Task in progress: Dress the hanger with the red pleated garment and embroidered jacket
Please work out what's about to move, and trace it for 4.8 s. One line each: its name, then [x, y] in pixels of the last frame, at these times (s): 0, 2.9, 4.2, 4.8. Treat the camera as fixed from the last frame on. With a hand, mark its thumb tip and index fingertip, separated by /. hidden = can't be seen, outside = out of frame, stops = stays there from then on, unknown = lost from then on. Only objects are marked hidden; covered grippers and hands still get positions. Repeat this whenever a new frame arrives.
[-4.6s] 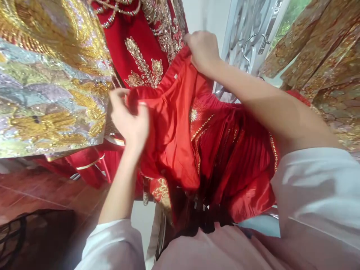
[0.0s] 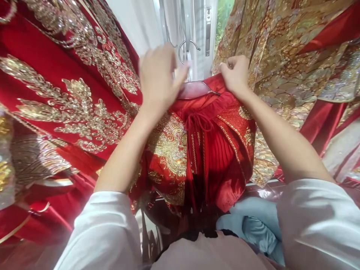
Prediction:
red jacket with gold embroidery: [166, 154] [189, 147] [186, 137] [187, 131]
left hand: [191, 62]/[180, 71] [172, 94]/[165, 103] [167, 184]/[153, 175] [183, 177]/[175, 168]
right hand: [217, 63]/[217, 70] [204, 88]/[210, 94] [245, 188]/[245, 180] [222, 182]/[216, 175]

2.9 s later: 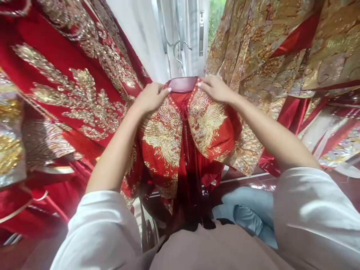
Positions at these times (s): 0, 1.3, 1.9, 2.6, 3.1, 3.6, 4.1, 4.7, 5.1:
red jacket with gold embroidery: [183, 135] [181, 130] [182, 124] [183, 129] [182, 127] [179, 128] [183, 125] stops
left hand: [168, 86]/[162, 94] [163, 173]/[149, 165] [178, 167]/[170, 159] [175, 164]/[165, 158] [164, 162]/[153, 161] [160, 172]/[167, 168] [176, 177]/[178, 175] [199, 187]/[196, 184] [200, 182]/[198, 179]
right hand: [196, 82]/[201, 88] [233, 174]/[233, 167] [213, 168]/[208, 164] [196, 170]/[198, 170] [224, 163]/[222, 168] unknown

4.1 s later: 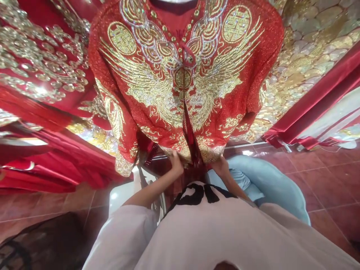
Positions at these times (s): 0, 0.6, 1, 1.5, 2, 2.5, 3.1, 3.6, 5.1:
left hand: [173, 148]/[176, 146] [197, 160]/[195, 156] [199, 155]/[197, 152] [199, 156]/[199, 155] [199, 157]/[198, 154] [199, 157]/[196, 153] [198, 159]/[195, 153] unknown
right hand: [217, 155]/[214, 155] [209, 157]/[209, 153] [204, 158]/[204, 156] [203, 159]/[203, 157] [202, 159]/[204, 155] [200, 157]/[203, 150] [201, 156]/[203, 155] [204, 156]/[207, 155] [194, 164]/[198, 159]

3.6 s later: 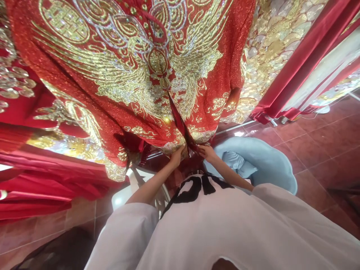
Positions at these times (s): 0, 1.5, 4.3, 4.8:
red jacket with gold embroidery: [159, 71] [165, 76] [163, 90] [169, 87]
right hand: [197, 145]/[200, 144] [188, 155]/[192, 149] [158, 54]/[160, 55] unknown

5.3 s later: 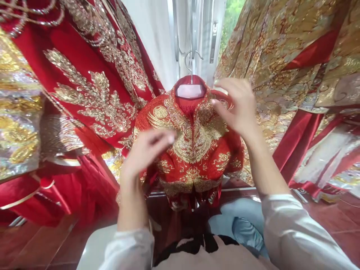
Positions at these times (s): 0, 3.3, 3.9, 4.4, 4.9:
red jacket with gold embroidery: [191, 143] hidden hidden [147, 225] [147, 225]
red pleated skirt: [194, 201] [188, 149] [192, 151] [194, 147] [197, 151]
right hand: [210, 102]/[208, 91] [208, 97]/[221, 103] [200, 117]/[204, 123] [186, 131]/[187, 134] [189, 187]/[192, 191]

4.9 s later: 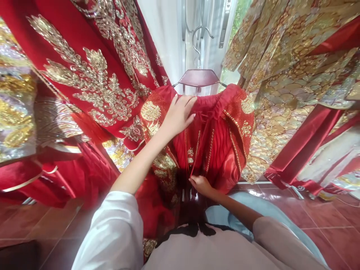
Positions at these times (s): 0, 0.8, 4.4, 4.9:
red pleated skirt: [200, 143] [195, 145] [191, 166] [196, 159]
left hand: [193, 116]/[198, 103] [193, 128]/[190, 130] [153, 136]/[154, 131] [139, 121]/[140, 112]
right hand: [190, 178]/[192, 182] [198, 131]/[197, 133] [247, 89]/[230, 105] [251, 90]/[251, 97]

